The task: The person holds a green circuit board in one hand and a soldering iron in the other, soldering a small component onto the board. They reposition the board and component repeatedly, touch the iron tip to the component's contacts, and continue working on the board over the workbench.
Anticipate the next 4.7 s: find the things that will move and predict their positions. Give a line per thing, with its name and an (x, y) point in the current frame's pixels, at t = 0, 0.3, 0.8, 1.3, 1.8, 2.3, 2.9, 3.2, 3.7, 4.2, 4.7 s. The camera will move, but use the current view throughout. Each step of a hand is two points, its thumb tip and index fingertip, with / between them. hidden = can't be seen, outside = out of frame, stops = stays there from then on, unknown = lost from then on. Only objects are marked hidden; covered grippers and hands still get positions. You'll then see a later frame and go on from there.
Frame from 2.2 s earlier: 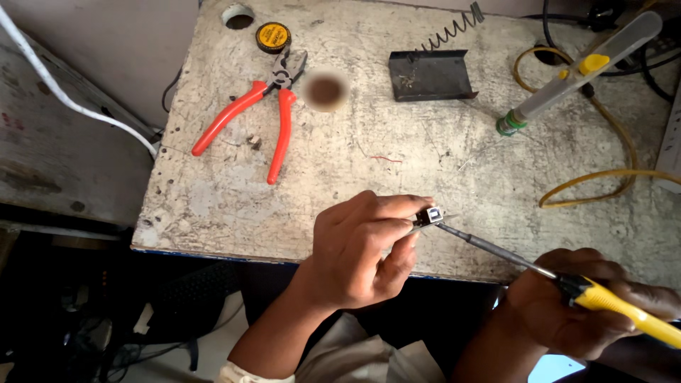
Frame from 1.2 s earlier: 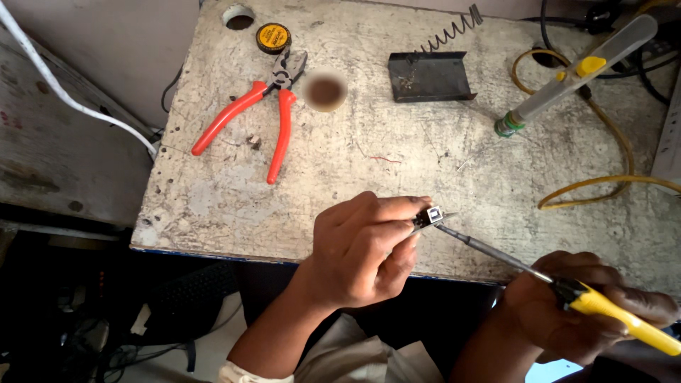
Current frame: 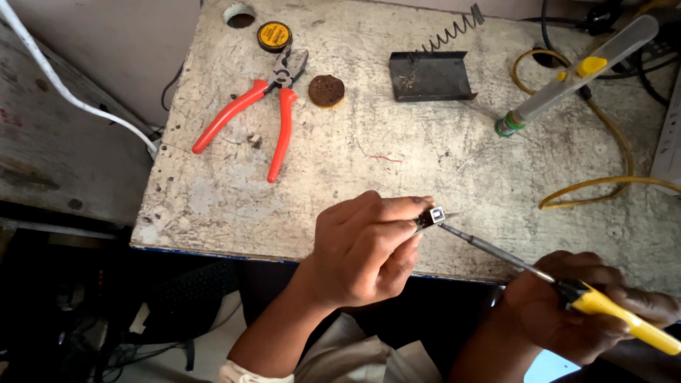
green circuit board with USB connector: (418, 226) (403, 223) (382, 230) (352, 238) (328, 237) (288, 245) (320, 256) (296, 253) (269, 245) (98, 316) (27, 341)
yellow soldering iron: (572, 293) (566, 294) (548, 296) (531, 308) (518, 307) (490, 319) (494, 333) (483, 333) (470, 328) outside outside
left hand: (414, 228)/(405, 227) (402, 228)/(390, 227) (381, 232)/(366, 234) (351, 242)/(334, 245) (329, 241)/(309, 243) (298, 247)/(272, 245) (325, 260)/(305, 256) (304, 257)/(282, 252) (278, 246)/(254, 243) (122, 307)/(92, 292) (57, 325)/(11, 310)
right hand: (634, 320)/(616, 291) (620, 324)/(608, 294) (598, 322)/(582, 304) (572, 334)/(591, 324) (561, 341)/(610, 332) (552, 365)/(526, 356) (525, 357)/(527, 349) (519, 371)/(528, 354) (503, 365)/(525, 353) outside outside

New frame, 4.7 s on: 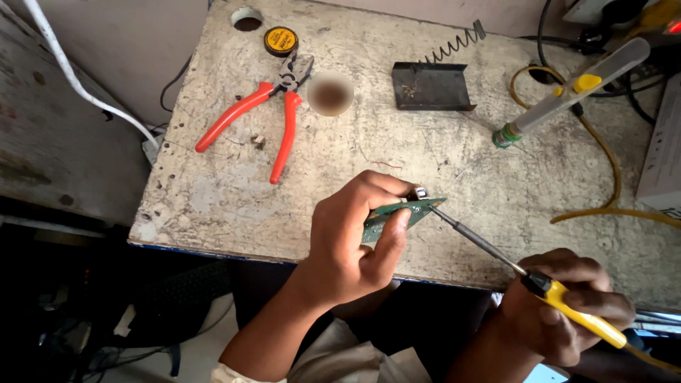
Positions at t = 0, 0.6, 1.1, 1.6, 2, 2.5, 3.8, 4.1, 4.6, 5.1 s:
green circuit board with USB connector: (396, 216) (410, 196) (418, 184) (410, 157) (413, 153) (407, 155) (370, 139) (364, 141) (371, 140) (351, 106)
yellow soldering iron: (538, 284) (544, 276) (538, 270) (554, 264) (557, 259) (557, 262) (578, 267) (581, 268) (583, 263) (605, 261)
left hand: (402, 212)/(398, 202) (410, 202)/(402, 200) (417, 193)/(408, 199) (400, 173)/(398, 163) (404, 167)/(398, 157) (399, 171)/(392, 162) (373, 154)/(352, 133) (368, 155)/(347, 132) (376, 152)/(357, 129) (358, 129)/(332, 97)
right hand: (554, 305)/(582, 297) (560, 304)/(578, 299) (554, 301)/(562, 301) (590, 319)/(586, 297) (578, 290)/(591, 293) (582, 304)/(593, 297) (601, 302)/(646, 297) (607, 303)/(655, 292) (618, 294)/(666, 286) outside

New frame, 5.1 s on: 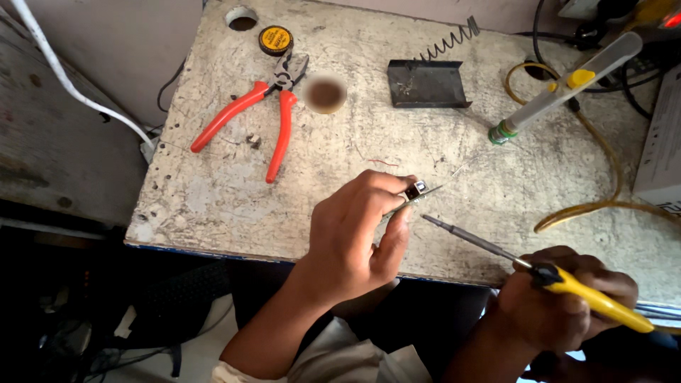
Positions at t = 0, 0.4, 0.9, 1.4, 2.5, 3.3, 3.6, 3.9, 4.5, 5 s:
green circuit board with USB connector: (404, 205) (408, 201) (403, 193) (408, 194) (410, 194) (445, 241) (449, 247) stops
yellow soldering iron: (546, 274) (565, 271) (561, 278) (560, 275) (563, 273) (531, 281) (526, 284) stops
left hand: (406, 213)/(398, 205) (401, 210)/(389, 215) (396, 204)/(379, 211) (402, 205)/(383, 221) (401, 206)/(380, 229) (439, 249)/(433, 257) (446, 252)/(439, 260) stops
right hand: (590, 298)/(592, 290) (619, 306)/(596, 293) (619, 303)/(603, 299) (617, 295)/(602, 294) (624, 302)/(608, 299) (555, 300)/(556, 295) (554, 300)/(552, 293) (553, 296)/(546, 296) (551, 298)/(543, 296) (547, 300)/(545, 293)

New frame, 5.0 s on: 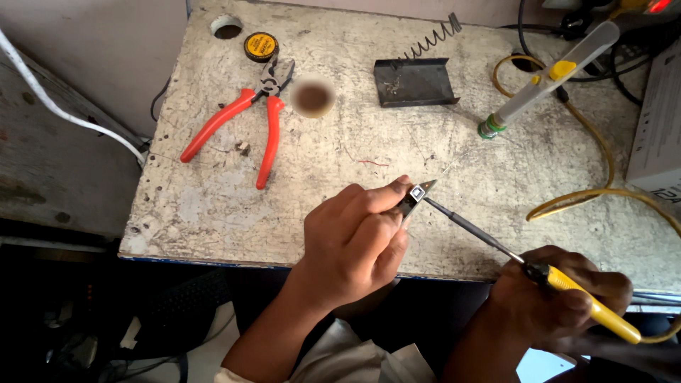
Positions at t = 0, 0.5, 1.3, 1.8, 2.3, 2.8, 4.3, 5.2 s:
green circuit board with USB connector: (404, 206) (406, 210) (402, 234) (399, 234) (397, 238) (396, 233) (343, 71) (386, 117)
yellow soldering iron: (537, 271) (534, 271) (528, 266) (528, 264) (555, 251) (541, 216) (469, 23) outside
left hand: (402, 219)/(386, 228) (406, 224)/(390, 231) (398, 221)/(391, 216) (397, 219)/(389, 218) (387, 217)/(384, 212) (390, 217)/(385, 211) (344, 91)/(333, 92) (391, 184)/(387, 122)
right hand: (587, 296)/(578, 285) (582, 296)/(575, 286) (561, 286)/(563, 268) (560, 289)/(568, 267) (567, 283)/(576, 269) (553, 259)/(558, 240) (373, 134)/(431, 74) (417, 157)/(515, 39)

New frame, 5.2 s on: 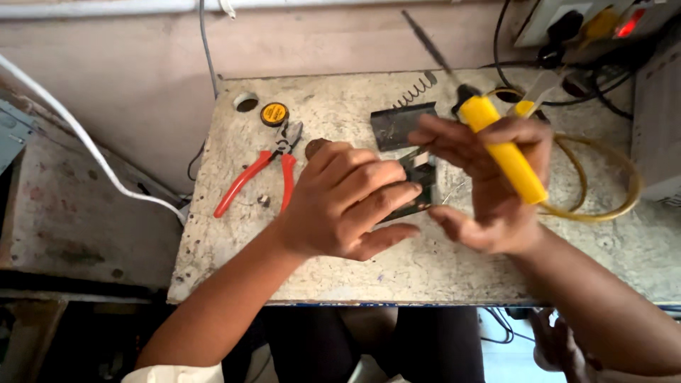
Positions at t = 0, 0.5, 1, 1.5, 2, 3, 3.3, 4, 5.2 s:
green circuit board with USB connector: (410, 186) (416, 241) (429, 217) (436, 199) (442, 215) (427, 199) (421, 195) (355, 239) (352, 225)
yellow soldering iron: (469, 99) (427, 118) (433, 112) (448, 99) (439, 116) (469, 128) (503, 143) (554, 199) (561, 214)
left hand: (419, 231)/(411, 189) (392, 201)/(434, 191) (410, 216)/(418, 206) (412, 207)/(409, 203) (392, 217)/(393, 217) (396, 210)/(395, 201) (415, 222)/(413, 185) (357, 261)/(363, 240) (361, 235)/(339, 225)
right hand: (436, 212)/(490, 133) (450, 236)/(462, 144) (445, 229)/(455, 117) (455, 267)/(467, 114) (448, 276)/(468, 137) (470, 216)/(512, 149) (449, 221)/(501, 189) (623, 246)/(635, 216) (601, 216)/(589, 215)

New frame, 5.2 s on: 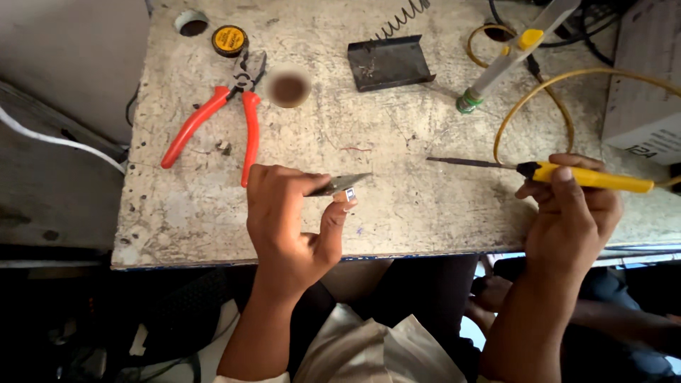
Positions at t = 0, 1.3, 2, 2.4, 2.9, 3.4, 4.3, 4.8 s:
green circuit board with USB connector: (338, 184) (345, 202) (346, 201) (345, 202) (331, 200) (298, 198) (329, 192) (331, 193)
yellow soldering iron: (532, 170) (531, 161) (542, 171) (540, 165) (592, 238) (586, 297) (566, 153) (539, 157)
left hand: (347, 194)/(325, 185) (352, 221)/(343, 203) (356, 220)/(342, 202) (356, 219)/(342, 202) (342, 217)/(322, 198) (309, 224)/(288, 194) (350, 206)/(326, 188) (355, 205)/(330, 191)
right hand: (568, 171)/(556, 171) (561, 162)/(585, 160) (597, 173)/(596, 165) (573, 175)/(589, 173) (659, 214)/(621, 194) (628, 336)/(621, 311) (625, 175)/(621, 162) (601, 166)/(597, 160)

